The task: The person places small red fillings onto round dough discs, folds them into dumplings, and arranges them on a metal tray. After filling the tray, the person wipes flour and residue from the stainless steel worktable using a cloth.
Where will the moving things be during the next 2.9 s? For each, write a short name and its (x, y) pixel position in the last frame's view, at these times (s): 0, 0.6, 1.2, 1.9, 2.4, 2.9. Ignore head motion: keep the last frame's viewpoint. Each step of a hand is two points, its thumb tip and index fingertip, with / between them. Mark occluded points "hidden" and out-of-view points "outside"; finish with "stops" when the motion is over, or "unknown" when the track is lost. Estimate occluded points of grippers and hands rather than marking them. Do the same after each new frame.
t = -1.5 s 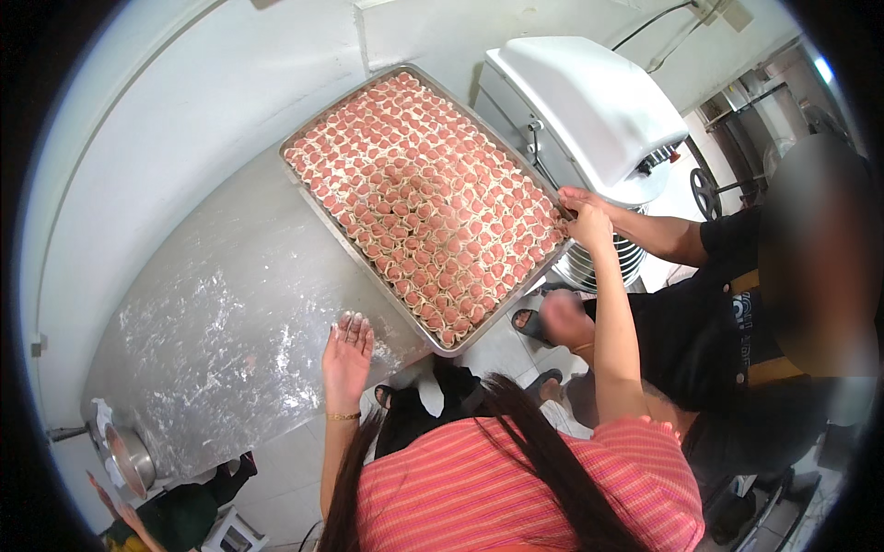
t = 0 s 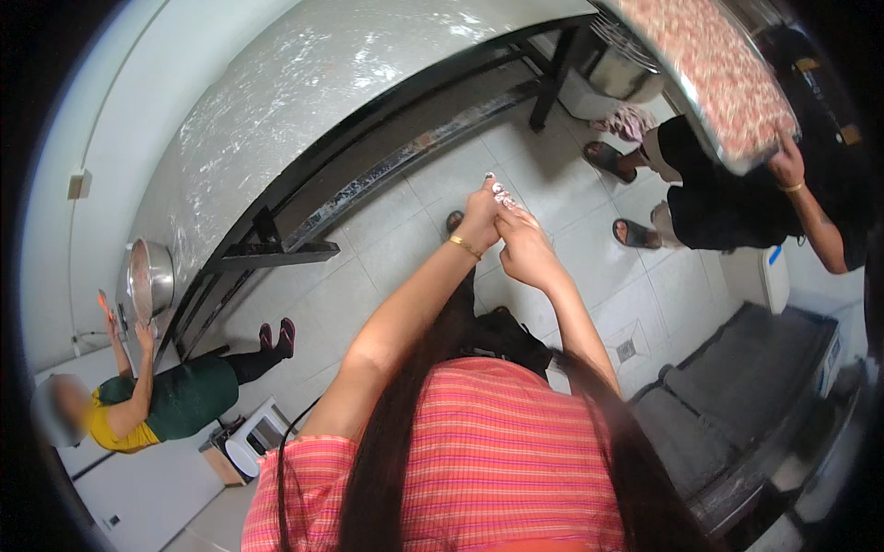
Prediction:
left hand: (490, 174)/(499, 189) (555, 208)/(553, 213) (501, 155)/(502, 156) (542, 70)/(534, 58) (522, 64)/(497, 55) (491, 56)/(459, 58)
right hand: (512, 247)/(494, 220) (564, 277)/(563, 253) (586, 431)/(583, 432) (620, 217)/(617, 216) (541, 133)/(536, 130) (509, 109)/(503, 105)

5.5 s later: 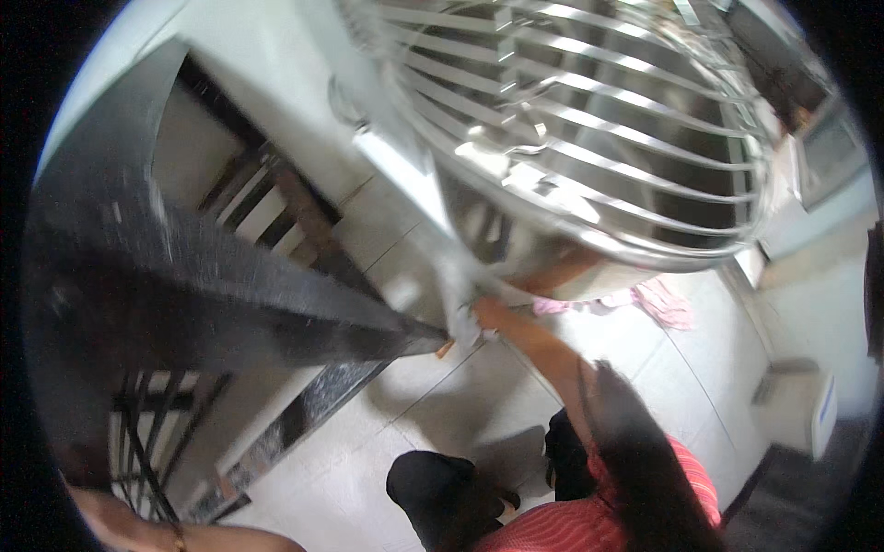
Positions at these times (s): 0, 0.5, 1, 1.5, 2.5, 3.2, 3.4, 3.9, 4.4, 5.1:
crumpled white cloth: (467, 326) (559, 350) (841, 438) hidden hidden hidden hidden hidden hidden hidden
right hand: (484, 323)/(479, 312) (528, 356)/(522, 335) (767, 436)/(773, 428) (822, 440)/(820, 426) unknown

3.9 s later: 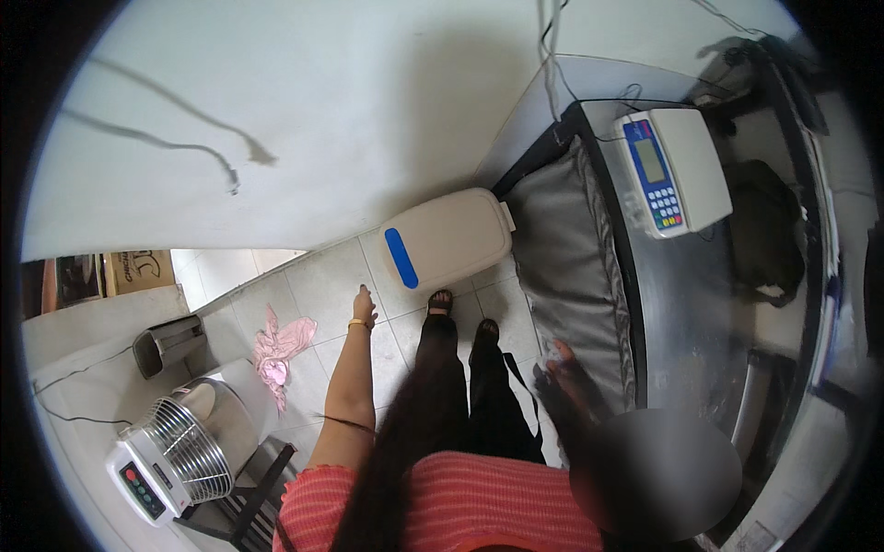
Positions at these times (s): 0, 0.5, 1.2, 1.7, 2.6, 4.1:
crumpled white cloth: (551, 355) (565, 353) (576, 294) (669, 429) (684, 439) (680, 471)
beige trash bin lid with blue stripe: (446, 239) (444, 239) (463, 231) (440, 245) (440, 245) hidden
left hand: (363, 281)/(368, 290) (383, 271)/(390, 276) (418, 270)/(419, 272) (395, 272)/(396, 271) (654, 283)/(664, 274) (650, 294)/(659, 275)
right hand: (548, 360)/(554, 341) (569, 361)/(566, 335) (574, 311)/(575, 285) (657, 419)/(676, 410) (687, 425)/(694, 424) (683, 457)/(685, 458)

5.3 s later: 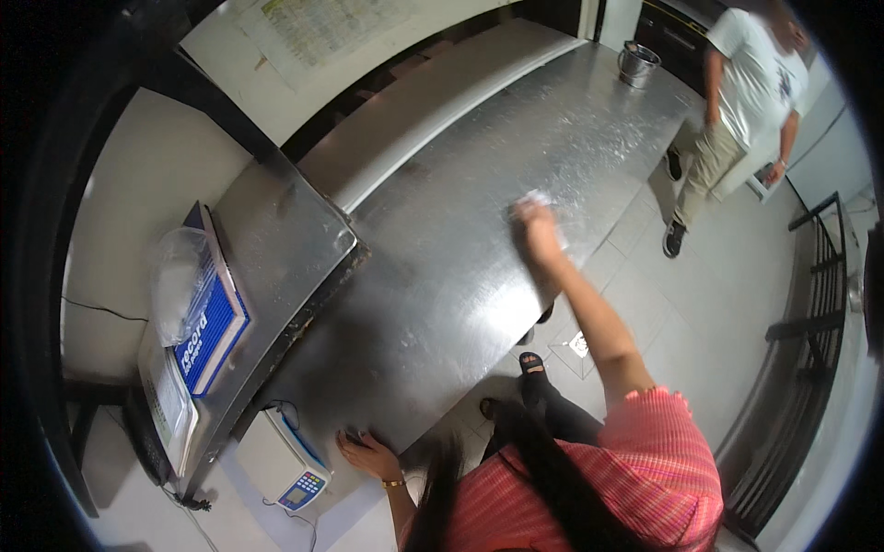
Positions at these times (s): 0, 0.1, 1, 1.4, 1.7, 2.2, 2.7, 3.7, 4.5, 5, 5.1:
crumpled white cloth: (533, 204) (412, 285) (371, 230) (421, 168) (486, 126) (659, 122) (689, 89) (621, 91) (625, 69) (548, 81) (567, 54)
small steel bucket holding a phone: (637, 65) (637, 65) (637, 65) (637, 65) (637, 65) (637, 65) (637, 65) (613, 39) (568, 46) (561, 44) (558, 46)
left hand: (361, 433)/(339, 432) (367, 424)/(344, 423) (431, 363)/(406, 359) (431, 362)/(405, 356) (430, 362)/(404, 359) (424, 353)/(401, 349) (599, 101)/(595, 104) (590, 34)/(590, 40) (542, 49)/(546, 53) (536, 44)/(538, 49) (533, 47)/(536, 51)
right hand: (517, 222)/(511, 209) (423, 306)/(412, 295) (366, 244)/(360, 237) (413, 182)/(409, 170) (472, 133)/(469, 124) (661, 120)/(658, 111) (690, 90)/(694, 83) (626, 102)/(619, 93) (626, 69)/(621, 66) (554, 87)/(543, 76) (572, 61)/(566, 51)

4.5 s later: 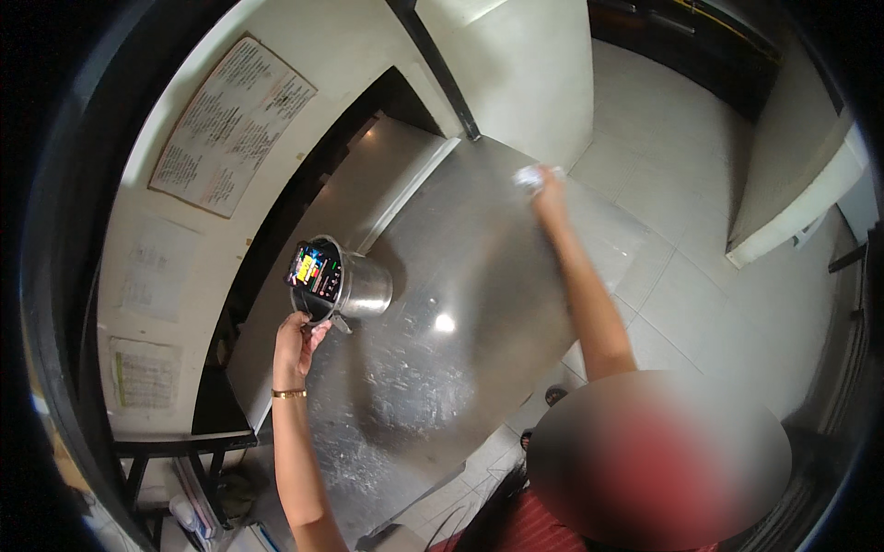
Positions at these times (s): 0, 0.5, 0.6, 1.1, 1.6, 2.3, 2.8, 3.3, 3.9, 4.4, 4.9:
crumpled white cloth: (532, 178) (389, 270) (426, 191) (355, 314) (562, 201) (478, 284) (384, 408) (449, 308) (444, 255) (405, 232) (323, 379)
small steel bucket holding a phone: (343, 282) (327, 290) (323, 296) (352, 241) (431, 184) (422, 203) stops
left hand: (305, 315)/(313, 315) (286, 326)/(297, 324) (284, 334)/(293, 333) (311, 274)/(322, 273) (412, 201)/(419, 200) (321, 525)/(322, 509) outside/(369, 550) (344, 514)/(331, 518) stops
right hand: (532, 180)/(528, 171) (399, 276)/(382, 265) (435, 202)/(424, 186) (359, 320)/(339, 306) (568, 216)/(564, 192) (482, 285)/(477, 265) (398, 412)/(379, 396) (455, 322)/(445, 297) (444, 263)/(434, 248) (411, 240)/(398, 227) (331, 371)/(312, 368)

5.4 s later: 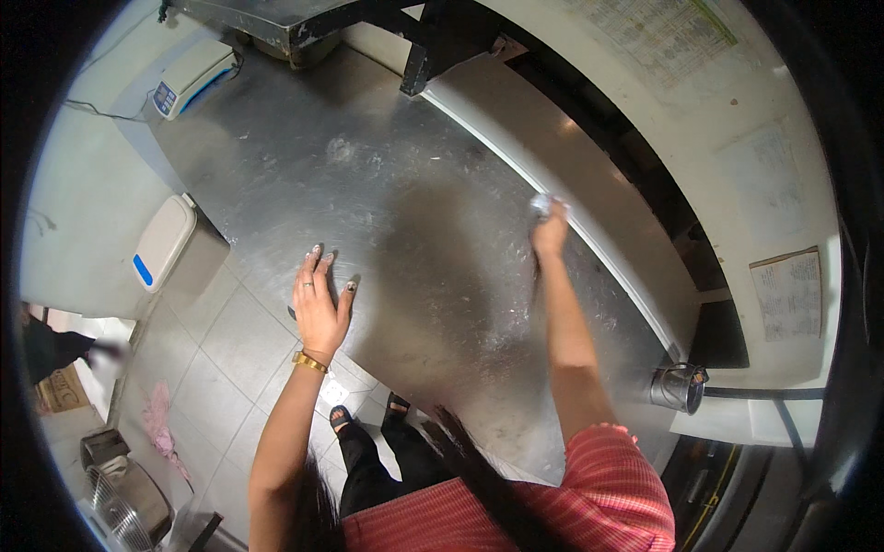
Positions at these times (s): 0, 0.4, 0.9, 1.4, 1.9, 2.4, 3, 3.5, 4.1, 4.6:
crumpled white cloth: (544, 206) (580, 214) (494, 155) (400, 148) (380, 144) (246, 125) (303, 138) (187, 125) (205, 128) (285, 112)
left hand: (348, 286)/(327, 257) (349, 288)/(330, 258) (349, 286)/(331, 257) (351, 288)/(333, 260) (356, 289)/(335, 260) (238, 303)/(226, 278) (145, 326)/(143, 313) (141, 136)/(157, 135) (180, 109)/(201, 105) (178, 97)/(185, 93)
right hand: (543, 219)/(551, 197) (579, 211)/(587, 206) (497, 166)/(490, 147) (415, 161)/(397, 145) (390, 155)/(379, 134) (251, 134)/(251, 114) (300, 151)/(303, 128) (185, 145)/(177, 132) (190, 153)/(191, 132) (267, 121)/(279, 106)

